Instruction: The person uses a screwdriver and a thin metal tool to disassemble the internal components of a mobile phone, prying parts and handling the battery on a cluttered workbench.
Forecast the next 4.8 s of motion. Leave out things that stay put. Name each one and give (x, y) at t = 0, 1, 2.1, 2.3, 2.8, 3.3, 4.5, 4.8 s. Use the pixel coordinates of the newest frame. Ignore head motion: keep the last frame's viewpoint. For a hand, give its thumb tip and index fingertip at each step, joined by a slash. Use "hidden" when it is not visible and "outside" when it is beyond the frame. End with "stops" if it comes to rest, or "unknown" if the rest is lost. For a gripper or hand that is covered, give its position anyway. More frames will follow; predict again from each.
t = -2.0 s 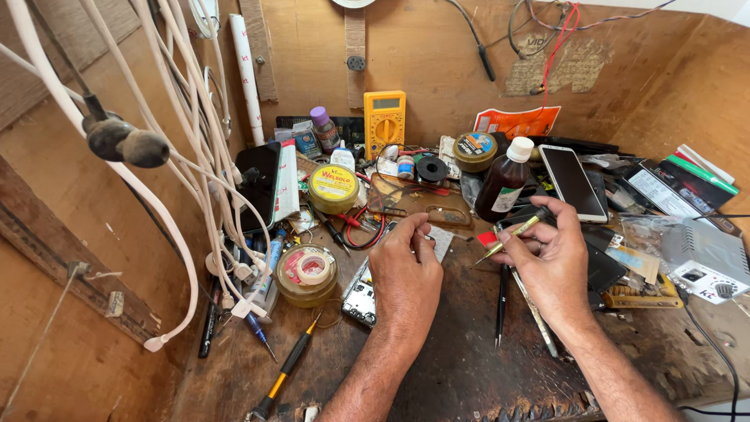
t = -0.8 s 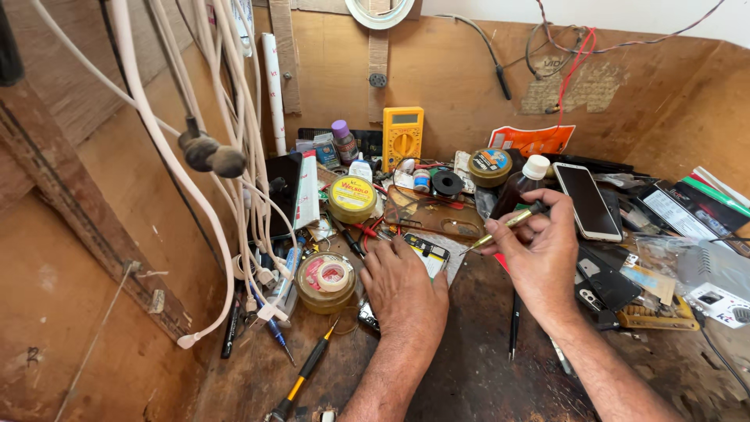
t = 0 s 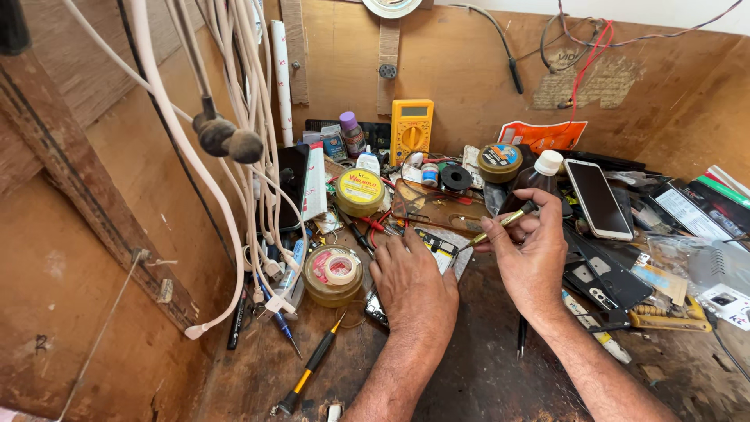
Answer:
gold precision screwdriver with black cap: (498, 225) (498, 225) (479, 220) (479, 218) (477, 215) (481, 219) stops
right hand: (488, 221)/(516, 194) (485, 223)/(511, 196) (460, 227)/(477, 209) (463, 231)/(477, 212) (463, 227)/(469, 204) (455, 226)/(476, 203) (468, 232)/(477, 211) (467, 230)/(476, 210)

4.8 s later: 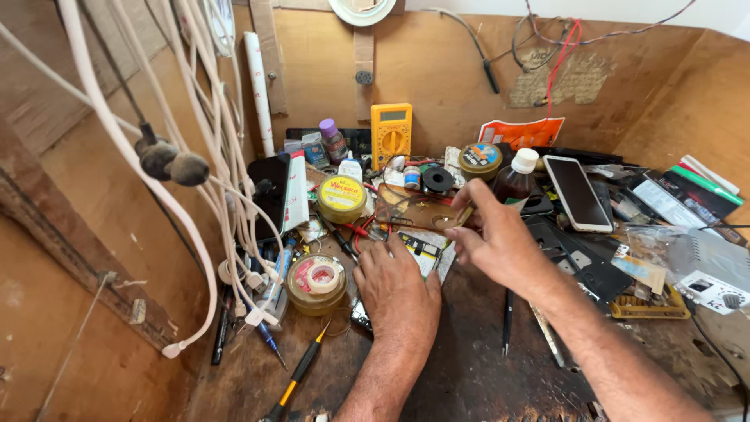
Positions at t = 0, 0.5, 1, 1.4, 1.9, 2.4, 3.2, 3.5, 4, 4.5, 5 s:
gold precision screwdriver with black cap: (464, 218) (464, 219) (464, 219) (464, 220) (524, 209) (499, 245) (483, 237) (458, 231) (464, 238) (478, 241) (480, 246)
left hand: (433, 276)/(395, 241) (431, 275)/(393, 242) (431, 277)/(394, 243) (431, 276)/(395, 242) (436, 282)/(401, 236) (435, 283)/(402, 233) (418, 244)/(418, 227) (434, 241)/(443, 230) (433, 245)/(427, 226) (440, 241)/(423, 216) (432, 235)/(412, 214)
right hand: (448, 231)/(456, 212) (442, 227)/(460, 209) (447, 231)/(456, 210) (445, 231)/(459, 207) (511, 210)/(525, 180) (480, 254)/(485, 246) (468, 241)/(480, 240) (452, 235)/(459, 226) (450, 243)/(457, 237) (453, 238)/(457, 235) (471, 220)/(458, 227)

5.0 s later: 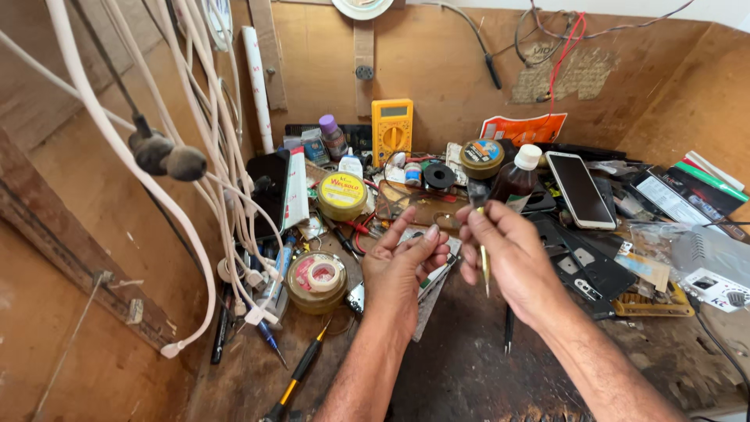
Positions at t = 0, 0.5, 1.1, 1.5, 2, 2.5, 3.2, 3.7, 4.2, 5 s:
gold precision screwdriver with black cap: (483, 244) (492, 227) (491, 234) (493, 233) (500, 224) (503, 227) (480, 221) (480, 224) (484, 232) (478, 232)
opened mobile phone with exposed internals: (401, 280) (401, 280) (401, 280) (401, 280) (401, 280) (401, 280) (410, 271) stops
left hand: (434, 233)/(414, 211) (430, 231)/(415, 219) (430, 235)/(414, 227) (432, 238)/(416, 227) (430, 235)/(422, 230) (418, 225)/(430, 237) (441, 285)/(404, 248) (443, 292)/(404, 245) stops
right hand: (474, 217)/(460, 224) (492, 229)/(509, 212) (491, 234)/(512, 208) (486, 230)/(513, 213) (489, 221)/(510, 200) (506, 219)/(521, 203) (477, 219)/(485, 197) (478, 225)/(484, 201) (480, 235)/(487, 211) (471, 237)/(478, 211)

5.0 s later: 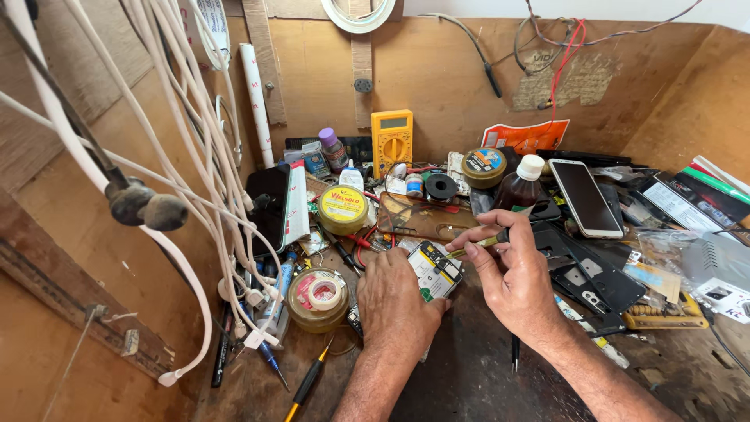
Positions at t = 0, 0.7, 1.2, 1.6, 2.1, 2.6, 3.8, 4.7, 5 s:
gold precision screwdriver with black cap: (480, 244) (476, 244) (470, 238) (465, 231) (463, 228) stops
right hand: (472, 249)/(479, 222) (471, 249)/(479, 222) (457, 241)/(468, 226) (451, 239)/(460, 220) (441, 237)/(458, 213) (444, 238)/(458, 215) (443, 246)/(451, 215) (442, 241)/(462, 212) (443, 243)/(457, 218)

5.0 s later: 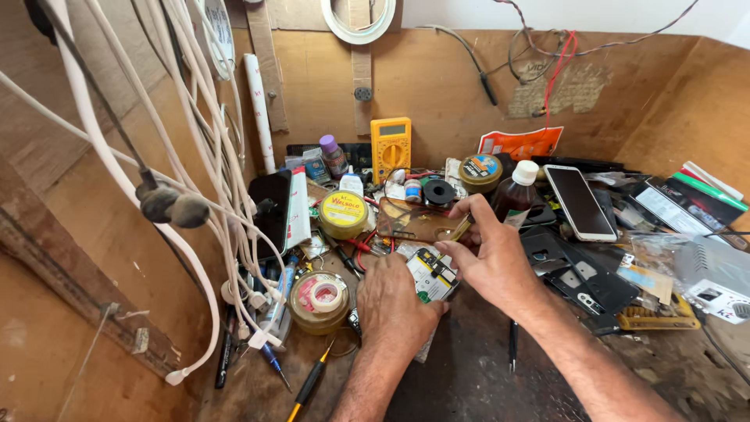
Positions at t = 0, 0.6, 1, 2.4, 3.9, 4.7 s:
gold precision screwdriver with black cap: (459, 230) (462, 236) (462, 236) (521, 266) (494, 253) (495, 261)
left hand: (445, 306)/(407, 268) (444, 309)/(406, 266) (444, 308)/(404, 267) (448, 297)/(410, 260) (451, 256)/(442, 240) (454, 256)/(436, 241)
right hand: (442, 247)/(455, 222) (443, 245)/(458, 219) (441, 244)/(457, 218) (499, 281)/(512, 270) (473, 255)/(483, 256) (475, 263)/(476, 256)

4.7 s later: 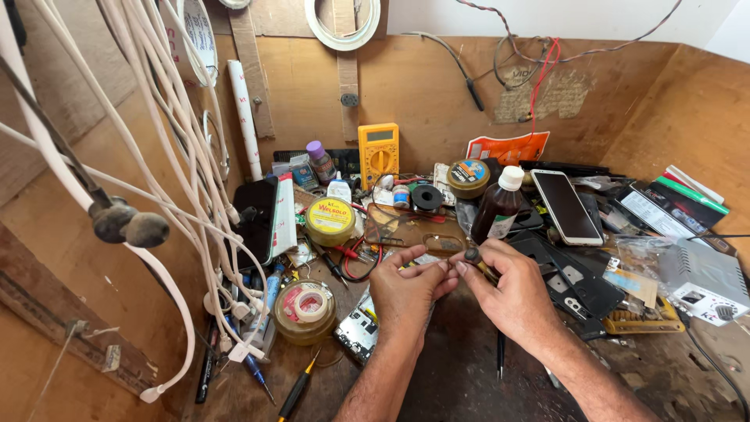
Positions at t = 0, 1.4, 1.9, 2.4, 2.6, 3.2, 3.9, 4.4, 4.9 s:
gold precision screwdriver with black cap: (483, 266) (488, 245) (497, 238) (493, 248) stops
right hand: (462, 268)/(463, 262) (487, 233)/(475, 235) (505, 233)/(520, 215) (494, 245)/(511, 219) (491, 245)/(508, 220) (488, 246)/(505, 222) (488, 247)/(509, 227) (489, 249)/(509, 233) (480, 255)/(502, 228)

